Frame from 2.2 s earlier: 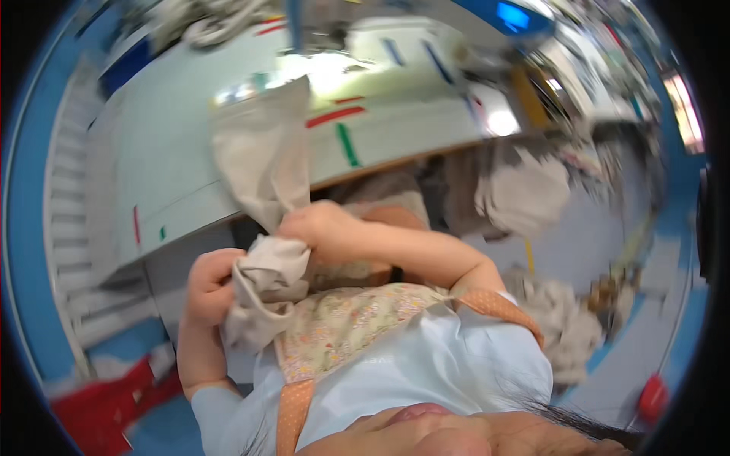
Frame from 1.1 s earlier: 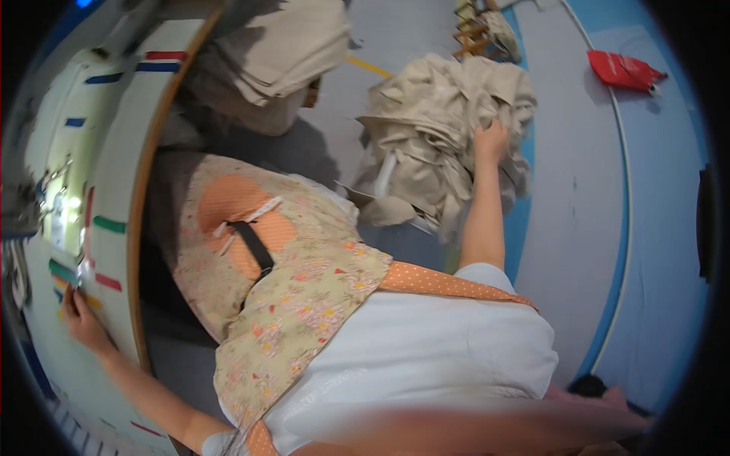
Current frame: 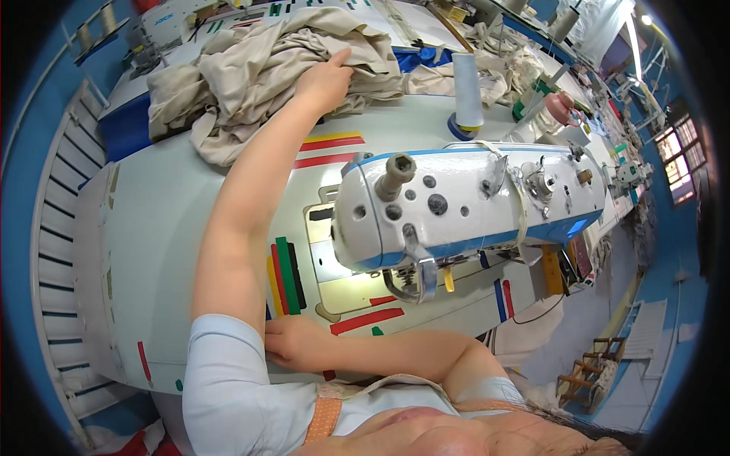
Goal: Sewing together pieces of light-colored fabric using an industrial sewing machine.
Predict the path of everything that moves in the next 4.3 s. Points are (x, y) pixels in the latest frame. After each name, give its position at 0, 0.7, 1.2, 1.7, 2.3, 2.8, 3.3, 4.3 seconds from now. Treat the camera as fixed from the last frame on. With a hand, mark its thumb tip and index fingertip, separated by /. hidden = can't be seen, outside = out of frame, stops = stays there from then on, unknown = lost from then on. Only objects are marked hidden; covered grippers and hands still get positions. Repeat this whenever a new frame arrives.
beige fabric cover with white strip: (325, 48) (210, 196) (220, 306) (240, 323) (252, 336) (266, 353) (277, 399) (272, 383)
left hand: (343, 81)/(345, 78) (165, 230)/(162, 240) (202, 350)/(197, 341) (179, 334)/(177, 324) (128, 268)/(116, 255) (223, 348)/(223, 338) (206, 405)/(205, 411) (296, 438)/(309, 434)
right hand: (268, 354)/(264, 347) (270, 344)/(263, 339) (269, 266)/(268, 249) (313, 296)/(306, 290) (365, 286)/(344, 281) (362, 311)/(328, 312) (341, 349)/(312, 328) (244, 382)/(218, 349)

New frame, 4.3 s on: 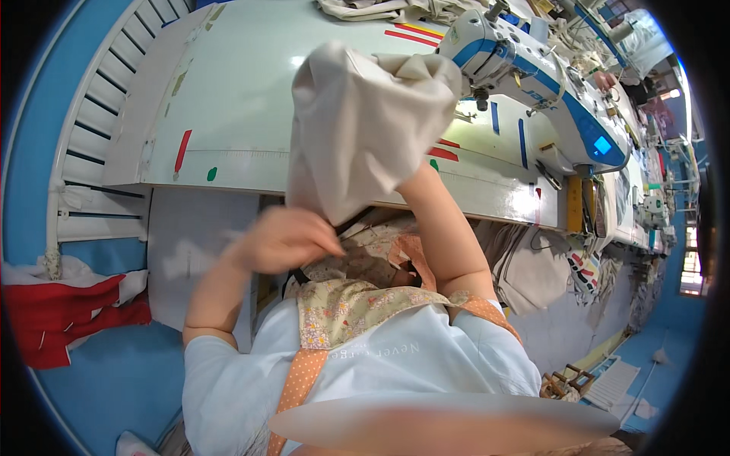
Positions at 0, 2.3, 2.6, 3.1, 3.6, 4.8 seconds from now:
beige fabric cover with white strip: (359, 125) (294, 161) (247, 145) (281, 183) (278, 143) (250, 214)
left hand: (319, 252)/(335, 249) (314, 128)/(285, 100) (272, 108)/(247, 81) (313, 127)/(284, 91) (292, 115)/(270, 75) (233, 148)/(226, 94)
right hand: (317, 136)/(318, 89) (381, 164)/(384, 154) (373, 159)/(380, 154) (389, 171)/(399, 170) (388, 172)/(389, 155) (401, 206)/(397, 190)

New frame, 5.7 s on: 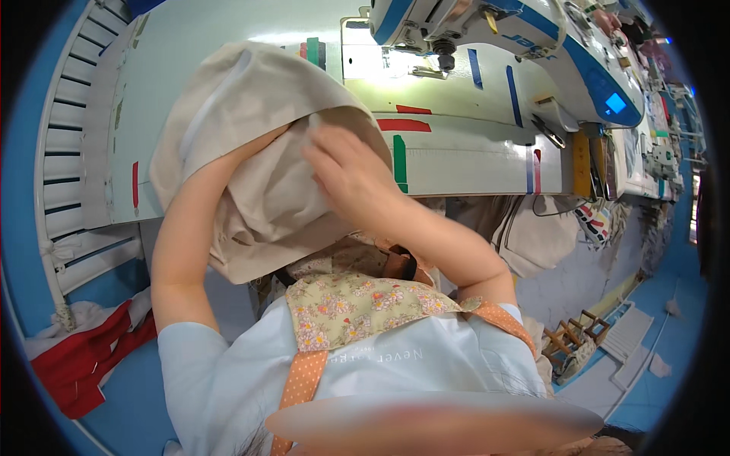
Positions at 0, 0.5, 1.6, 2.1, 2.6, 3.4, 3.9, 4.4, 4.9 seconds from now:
beige fabric cover with white strip: (268, 160) (274, 149) (294, 157) (295, 152) (295, 152) (292, 153) (289, 150) stops
left hand: (292, 110)/(279, 64) (321, 76)/(309, 57) (361, 83)/(360, 68) (359, 84)/(361, 77) (362, 83)/(365, 76) (359, 81)/(353, 73) (351, 77)/(354, 75) (351, 81)/(348, 80) (349, 75)/(342, 62)
right hand: (318, 171)/(313, 146) (324, 184)/(309, 138) (358, 159)/(362, 119) (368, 148)/(375, 111) (367, 159)/(371, 123) (371, 119)/(381, 105) (370, 128)/(376, 123) (376, 148)/(364, 122) (373, 154)/(365, 118)

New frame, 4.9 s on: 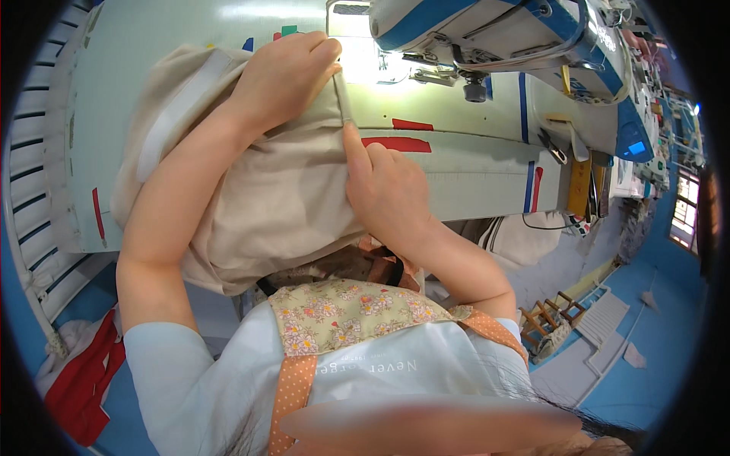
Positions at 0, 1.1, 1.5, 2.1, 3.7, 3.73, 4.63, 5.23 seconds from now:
beige fabric cover with white strip: (257, 171) (285, 138) (277, 147) (275, 204) (262, 204) (261, 206) (278, 202) (287, 171)
left hand: (333, 71)/(326, 56) (371, 29)/(378, 12) (356, 22)/(360, 9) (264, 150)/(268, 131) (327, 285)/(320, 246) (328, 286)/(320, 249) (360, 280)/(372, 260) (284, 213)/(300, 195)
right hand: (360, 170)/(353, 128) (382, 116)/(377, 82) (374, 126)/(376, 88) (328, 263)/(340, 233) (351, 285)/(341, 285) (359, 268)/(350, 269) (383, 247)/(375, 243) (383, 250)/(378, 247)

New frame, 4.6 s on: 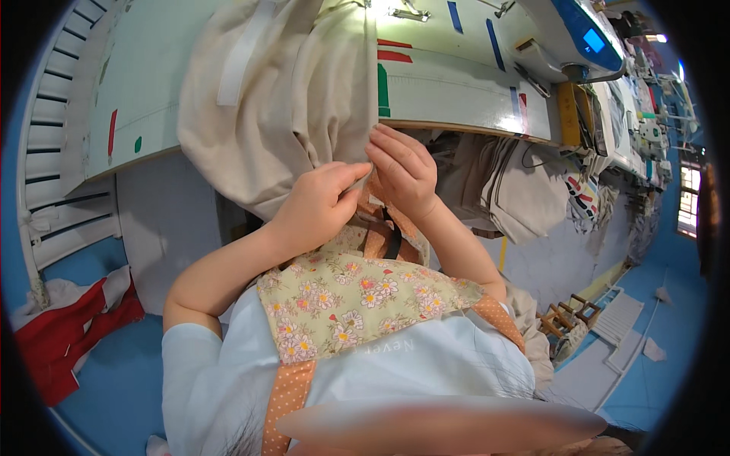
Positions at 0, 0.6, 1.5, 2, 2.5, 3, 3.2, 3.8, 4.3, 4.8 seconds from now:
beige fabric cover with white strip: (279, 103) (292, 75) (291, 64) (296, 45) (292, 41) (283, 49) (281, 54) (293, 50) (299, 54) (293, 56)
left hand: (356, 190)/(367, 166) (283, 120)/(300, 100) (330, 101)/(369, 88) (331, 102)/(370, 94) (323, 47)/(365, 43) (319, 26)/(340, 11) (296, 40)/(311, 25) (259, 75)/(303, 68) (263, 97)/(289, 87) (313, 92)/(348, 78)
right hand: (378, 161)/(368, 145) (379, 168)/(373, 156) (382, 177)/(381, 160) (384, 176)/(378, 161) (376, 119)/(370, 98) (371, 97)/(366, 65) (314, 80)/(317, 39) (356, 147)/(345, 124) (359, 160)/(353, 139) (394, 175)/(395, 156)

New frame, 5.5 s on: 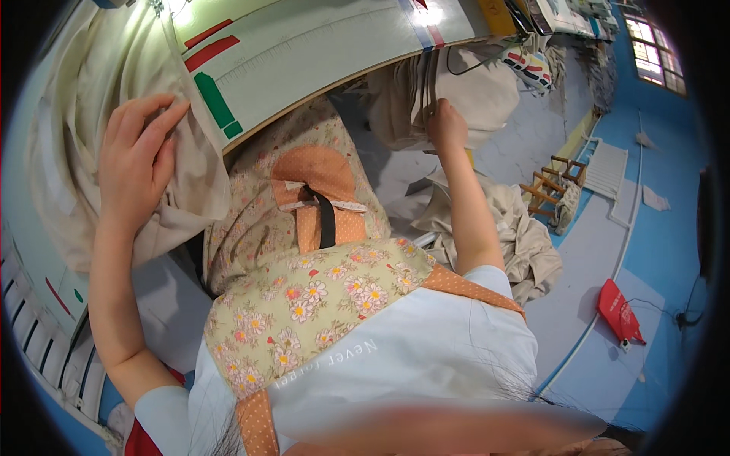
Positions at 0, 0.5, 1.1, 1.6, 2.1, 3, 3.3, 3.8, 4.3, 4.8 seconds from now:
beige fabric cover with white strip: (125, 137) (121, 146) (46, 102) stops
flat beige hemmed fabric panel: (477, 97) (478, 88) (324, 220) (73, 408) (88, 213) (106, 164) (108, 158) (109, 152) (111, 139) (112, 136)
left hand: (160, 137)/(180, 104) (166, 143)/(184, 111) (315, 190)/(342, 165) unknown
right hand: (434, 111)/(437, 102) (458, 119)/(458, 107) (356, 188)/(359, 129) (382, 162)/(378, 135) (136, 78)/(153, 60) (223, 178)/(252, 175) (223, 179)/(253, 183) (225, 176)/(257, 184) (225, 177)/(258, 186) (230, 170)/(255, 188)

